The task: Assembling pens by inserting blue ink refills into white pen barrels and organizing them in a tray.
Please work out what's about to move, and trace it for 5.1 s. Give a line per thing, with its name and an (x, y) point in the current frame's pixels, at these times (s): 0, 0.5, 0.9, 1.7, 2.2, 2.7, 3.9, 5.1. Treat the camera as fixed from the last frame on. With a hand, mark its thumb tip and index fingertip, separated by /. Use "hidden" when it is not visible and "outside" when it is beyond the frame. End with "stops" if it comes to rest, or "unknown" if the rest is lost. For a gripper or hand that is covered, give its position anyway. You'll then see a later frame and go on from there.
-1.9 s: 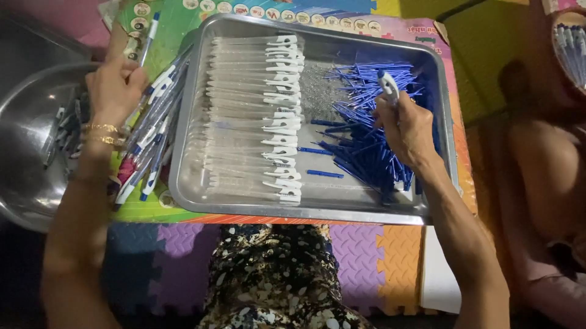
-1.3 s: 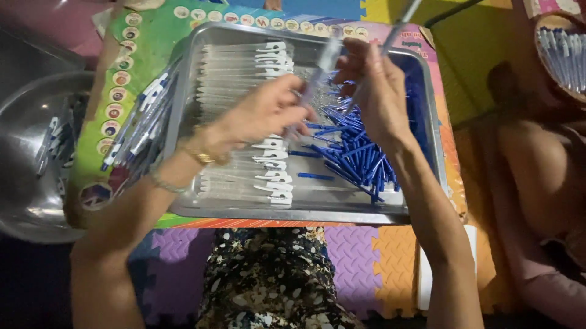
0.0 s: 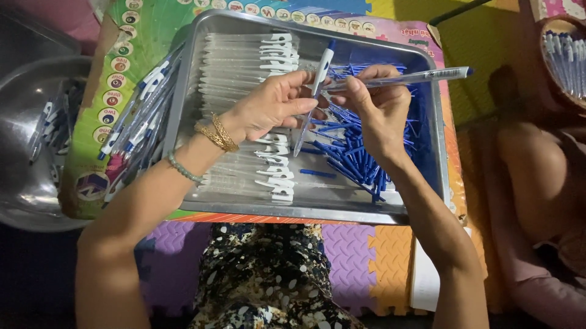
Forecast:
clear pen with white grip and blue button: (403, 79) (397, 81) (390, 93) (381, 48) (422, 82) (392, 77) (416, 83) (417, 79)
clear pen with white grip: (313, 98) (314, 100) (312, 104) (317, 125) (312, 117) (329, 70) (248, 153) hidden
left hand: (314, 103)/(325, 82) (317, 107)/(324, 84) (319, 106)/(321, 89) (320, 130)/(334, 115) (316, 127)/(332, 108) (348, 93)/(338, 96) (251, 159)/(260, 153) (166, 71)/(158, 58)
right hand: (354, 77)/(359, 77) (343, 80)/(349, 82) (328, 91)/(335, 87) (358, 70)/(354, 81) (409, 104)/(413, 103) (365, 96)/(353, 106) (407, 93)/(414, 98) (393, 90)/(384, 89)

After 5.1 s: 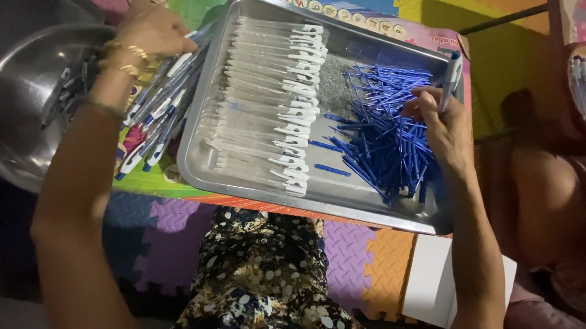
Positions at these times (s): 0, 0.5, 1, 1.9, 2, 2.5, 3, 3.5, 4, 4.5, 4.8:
clear pen with white grip and blue button: (449, 87) (384, 102) (362, 114) (422, 118) (423, 118) (395, 137) (425, 98) (454, 71) (452, 107) (409, 72) (425, 71)
clear pen with white grip: (183, 44) (311, 90) (350, 85) (342, 108) (342, 108) (334, 113) (330, 118) (331, 137) (329, 123) (335, 56) (315, 43)
blue ink refill: hidden hidden hidden hidden hidden hidden hidden (376, 102) (374, 102) (372, 101) (371, 81)
left hand: (190, 49)/(183, 35) (297, 84)/(306, 69) (352, 95)/(357, 66) (350, 111)/(355, 87) (348, 114)/(354, 87) (343, 114)/(349, 97) (341, 119)/(354, 103) (343, 138)/(367, 103) (332, 127)/(349, 120) (355, 83)/(348, 80) (331, 40)/(324, 48)
right hand: (422, 95)/(413, 93) (371, 103)/(366, 86) (354, 116)/(348, 129) (362, 101)/(370, 101) (359, 99)/(367, 100) (348, 106)/(349, 103) (396, 80)/(382, 69) (425, 70)/(411, 82) (427, 113)/(411, 109) (380, 91)/(375, 97) (395, 93)/(389, 95)

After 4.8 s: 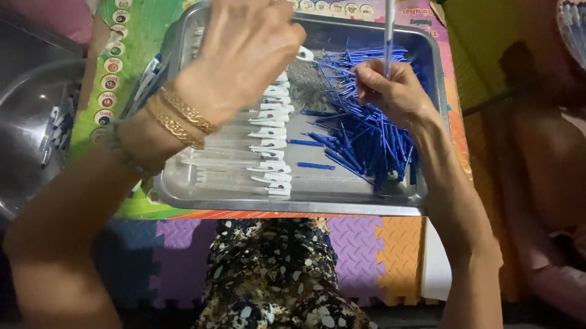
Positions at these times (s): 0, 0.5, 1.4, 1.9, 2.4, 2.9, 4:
clear pen with white grip and blue button: (388, 46) (364, 61) (388, 44) (432, 20) (441, 32) (428, 44) (360, 59)
clear pen with white grip: (266, 38) (243, 85) (242, 88) hidden hidden hidden hidden
clear pen with white grip: hidden hidden hidden hidden (142, 91) (121, 91) (320, 65)
left hand: (281, 33)/(275, 42) (246, 77)/(253, 75) (294, 79)/(302, 76) (169, 53)/(156, 52) (155, 90)/(148, 81) (128, 74)/(127, 58) (322, 82)/(332, 54)
right hand: (363, 74)/(358, 76) (365, 70)/(363, 62) (379, 61)/(380, 61) (410, 40)/(403, 36) (402, 40)/(392, 68) (377, 58)/(383, 73) (327, 93)/(336, 91)

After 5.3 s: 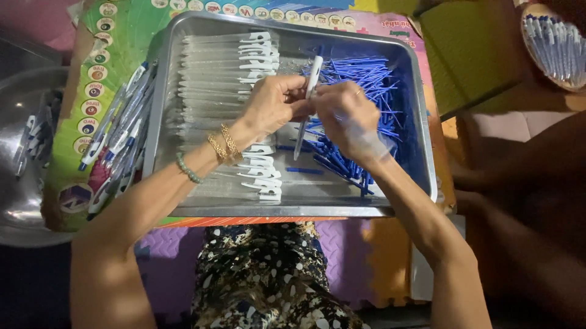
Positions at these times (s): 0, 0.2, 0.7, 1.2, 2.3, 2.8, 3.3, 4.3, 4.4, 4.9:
clear pen with white grip and blue button: (357, 133) (350, 130) (367, 55) (405, 41) (457, 93) (398, 81) (412, 46) (410, 63) (407, 63) (405, 65)
clear pen with white grip: (307, 107) (305, 108) (303, 133) (301, 135) (305, 130) (297, 120) (226, 58) hidden hidden hidden
clear pen with white grip: hidden hidden hidden hidden hidden hidden hidden (126, 110) (125, 110) (120, 66)
blue ink refill: hidden hidden hidden (351, 90) (392, 116) hidden hidden hidden hidden hidden
left hand: (319, 106)/(318, 94) (319, 106)/(316, 94) (311, 135)/(330, 114) (309, 143)/(338, 101) (314, 134)/(329, 116) (307, 122)/(321, 105) (229, 70)/(246, 60) (140, 109)/(131, 90) (140, 111)/(132, 94) (102, 92)/(101, 76)
right hand: (315, 99)/(311, 103) (313, 98)/(310, 104) (335, 85)/(333, 89) (393, 43)/(378, 60) (442, 91)/(430, 104) (368, 102)/(364, 105) (390, 67)/(384, 75) (398, 65)/(379, 75) (395, 65)/(376, 84) (394, 64)/(371, 83)

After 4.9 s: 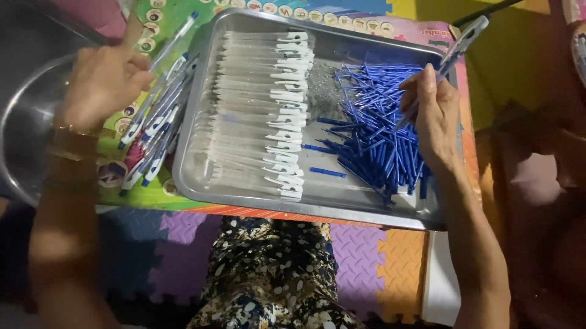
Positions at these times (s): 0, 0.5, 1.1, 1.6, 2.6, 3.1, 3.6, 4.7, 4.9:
clear pen with white grip and blue button: (441, 73) (393, 64) (443, 85) (437, 88) (406, 56) (419, 48) (436, 68) (389, 62) (399, 59)
clear pen with white grip: (162, 55) (347, 94) (347, 94) (343, 99) (335, 133) (332, 142) (330, 130) (313, 55) (301, 40)
blue ink refill: hidden hidden hidden hidden hidden (371, 98) hidden (354, 82) (352, 75)
left hand: (144, 78)/(144, 63) (333, 121)/(339, 105) (345, 111)/(365, 82) (342, 109)/(360, 79) (343, 133)/(360, 97) (338, 145)/(363, 97) (339, 127)/(359, 81) (329, 65)/(331, 76) (312, 43)/(320, 52)
right hand: (429, 70)/(403, 88) (368, 70)/(367, 78) (384, 85)/(393, 78) (374, 87)/(389, 81) (385, 70)/(376, 84) (409, 61)/(397, 68) (419, 83)/(413, 97) (366, 76)/(348, 84) (368, 79)/(360, 83)

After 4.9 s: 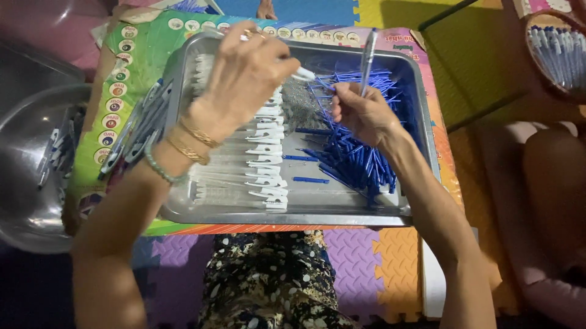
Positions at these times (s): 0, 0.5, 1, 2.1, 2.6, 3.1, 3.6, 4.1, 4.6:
clear pen with white grip and blue button: (366, 66) (400, 65) (402, 67) (362, 89) (364, 83) (356, 72) (323, 83) (351, 68) (368, 63)
clear pen with white grip: (270, 57) (274, 70) (285, 81) hidden hidden hidden hidden hidden hidden
clear pen with white grip: hidden hidden hidden hidden hidden (140, 119) (141, 123) (263, 84) (315, 96)
left hand: (281, 58)/(290, 66) (279, 71)/(296, 55) (301, 88)/(307, 77) (204, 88)/(200, 52) (154, 130)/(150, 113) (154, 123)/(145, 116) (146, 125)/(144, 112) (265, 95)/(268, 71) (317, 101)/(322, 81)
right hand: (340, 87)/(333, 91) (374, 83)/(368, 91) (395, 84)/(392, 87) (366, 97)/(367, 99) (367, 92)/(370, 79) (356, 86)/(355, 76) (319, 91)/(316, 90) (326, 84)/(313, 77) (341, 74)/(326, 67)

